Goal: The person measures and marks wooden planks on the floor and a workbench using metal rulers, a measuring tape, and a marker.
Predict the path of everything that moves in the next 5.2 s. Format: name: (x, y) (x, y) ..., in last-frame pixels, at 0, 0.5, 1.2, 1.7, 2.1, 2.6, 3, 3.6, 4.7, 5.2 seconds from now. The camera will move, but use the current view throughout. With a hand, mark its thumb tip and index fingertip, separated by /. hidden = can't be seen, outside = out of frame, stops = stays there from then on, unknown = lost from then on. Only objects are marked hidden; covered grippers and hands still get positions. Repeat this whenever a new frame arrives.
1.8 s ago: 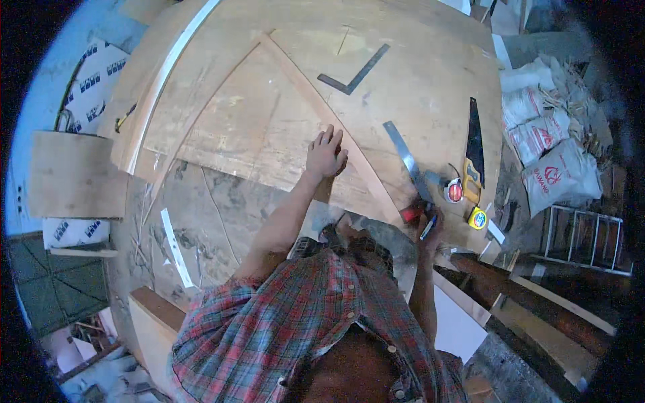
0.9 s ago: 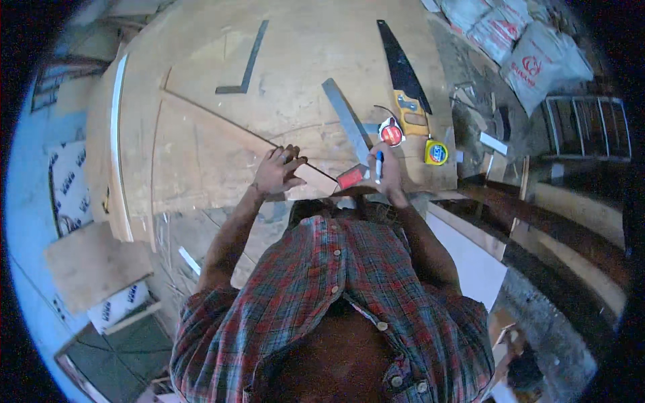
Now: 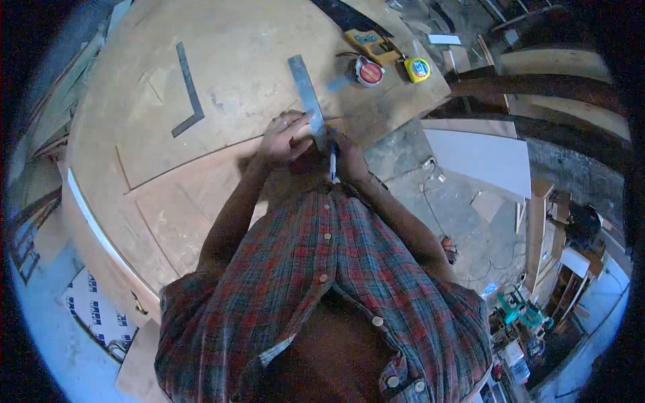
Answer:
blue and white marker: (334, 164) (330, 171) (335, 174) (338, 171) (336, 165) (334, 165) (328, 167) (331, 165) (361, 131) (353, 145)
left hand: (307, 139)/(309, 111) (306, 137)/(319, 113) (318, 131)/(319, 111) (318, 131)/(318, 110) (316, 130)/(318, 111) (310, 136)/(318, 114) (312, 127)/(314, 113) (314, 128)/(314, 111) (311, 129)/(317, 112) (307, 132)/(316, 109)
right hand: (330, 143)/(328, 136) (330, 163)/(323, 146) (332, 164)/(324, 148) (335, 165)/(327, 149) (335, 161)/(329, 147) (329, 159)/(323, 142) (330, 160)/(318, 146) (332, 157)/(321, 146) (337, 127)/(340, 117) (338, 131)/(334, 123)

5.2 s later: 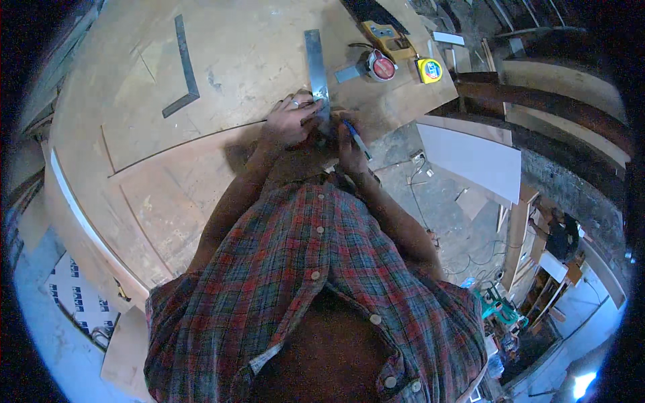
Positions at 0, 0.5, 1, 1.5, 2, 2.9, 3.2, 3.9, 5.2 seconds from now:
steel try square with red handle: (319, 86) (319, 85) (320, 85) (319, 85) (320, 85) (303, 87) (304, 87) (312, 87) (319, 86)
blue and white marker: (357, 139) (364, 130) (360, 119) (358, 140) (357, 124) (384, 130) (362, 140) (336, 154) (411, 147)
left hand: (308, 121)/(320, 98) (318, 119)/(321, 100) (315, 120)/(322, 99) (319, 119)/(323, 100) (315, 119)/(322, 101) (305, 104)/(296, 86) (304, 106)/(296, 90) (308, 108)/(317, 94) (320, 113)/(323, 95)
right hand: (343, 123)/(339, 114) (346, 121)/(342, 114) (343, 109)/(338, 109) (340, 126)/(337, 122) (337, 112)/(336, 111) (365, 123)/(362, 120) (347, 129)/(343, 115) (331, 143)/(326, 132) (421, 136)/(407, 138)

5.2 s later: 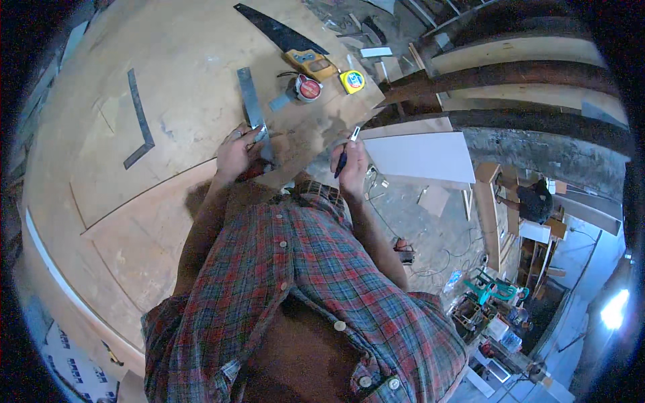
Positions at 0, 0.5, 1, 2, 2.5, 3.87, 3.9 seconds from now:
blue and white marker: (347, 151) (361, 160) (327, 143) hidden hidden hidden hidden
right hand: (353, 139)/(341, 145) (378, 142)/(357, 159) (323, 139)/(321, 148) (272, 179)/(262, 166) stops

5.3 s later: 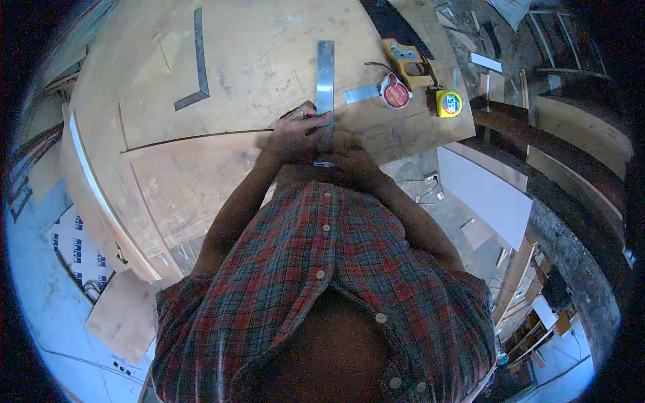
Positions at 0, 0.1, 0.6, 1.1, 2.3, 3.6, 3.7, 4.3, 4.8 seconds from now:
steel try square with red handle: (324, 97) (325, 97) (324, 94) (323, 97) (324, 95) (314, 100) (282, 105) (204, 188) (200, 196)
blue and white marker: hidden hidden (378, 138) (360, 139) (350, 140) (404, 132) (418, 142) (388, 134) (381, 140)
left hand: (324, 129)/(328, 114) (325, 129)/(328, 115) (325, 129)/(329, 115) (324, 127)/(331, 113) (322, 128)/(329, 115) (322, 124)/(324, 115) (302, 129)/(303, 123) (204, 187)/(198, 182) (252, 184)/(242, 175)
right hand: (327, 171)/(323, 155) (326, 171)/(323, 155) (373, 120)/(362, 122) (350, 128)/(353, 129) (340, 132)/(347, 132) (393, 115)/(394, 123) (404, 132)/(401, 142) (382, 132)/(387, 127) (443, 109)/(442, 80)

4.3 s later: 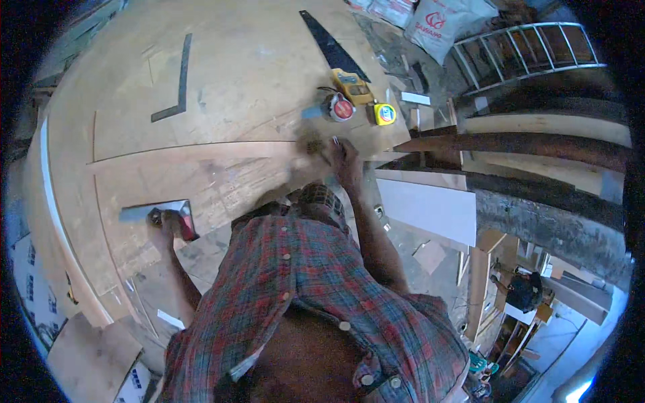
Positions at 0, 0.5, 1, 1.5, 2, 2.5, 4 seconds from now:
blue and white marker: (338, 145) (333, 151) (327, 156) (289, 200) (297, 248) hidden (347, 192)
yellow tape measure: (384, 114) (382, 117) (336, 156) hidden hidden hidden (356, 223)
left hand: (163, 210)/(157, 207) (217, 196)/(207, 187) (354, 151)/(328, 127) (297, 196)/(289, 190) (300, 249)/(296, 244) (338, 240)/(331, 243) (352, 220)/(353, 220)
right hand: (333, 142)/(336, 141) (381, 123)/(378, 100) (335, 152)/(325, 145) (283, 200)/(277, 196) (275, 251)/(267, 249) (339, 239)/(332, 233) (348, 200)/(346, 192)

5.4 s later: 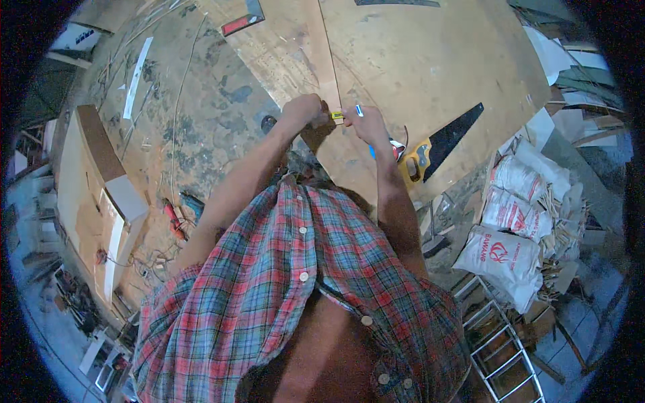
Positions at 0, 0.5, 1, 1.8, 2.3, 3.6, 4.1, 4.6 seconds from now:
blue and white marker: (365, 129) (373, 127) (383, 118) (363, 96) (366, 91) (358, 92) (357, 92) (365, 90)
right hand: (343, 110)/(347, 118) (359, 100)/(356, 108) (418, 99)/(385, 95) (353, 91)/(349, 90) (354, 87)/(349, 95) (339, 94)/(344, 102) (338, 94)/(340, 101) (346, 88)/(344, 96)

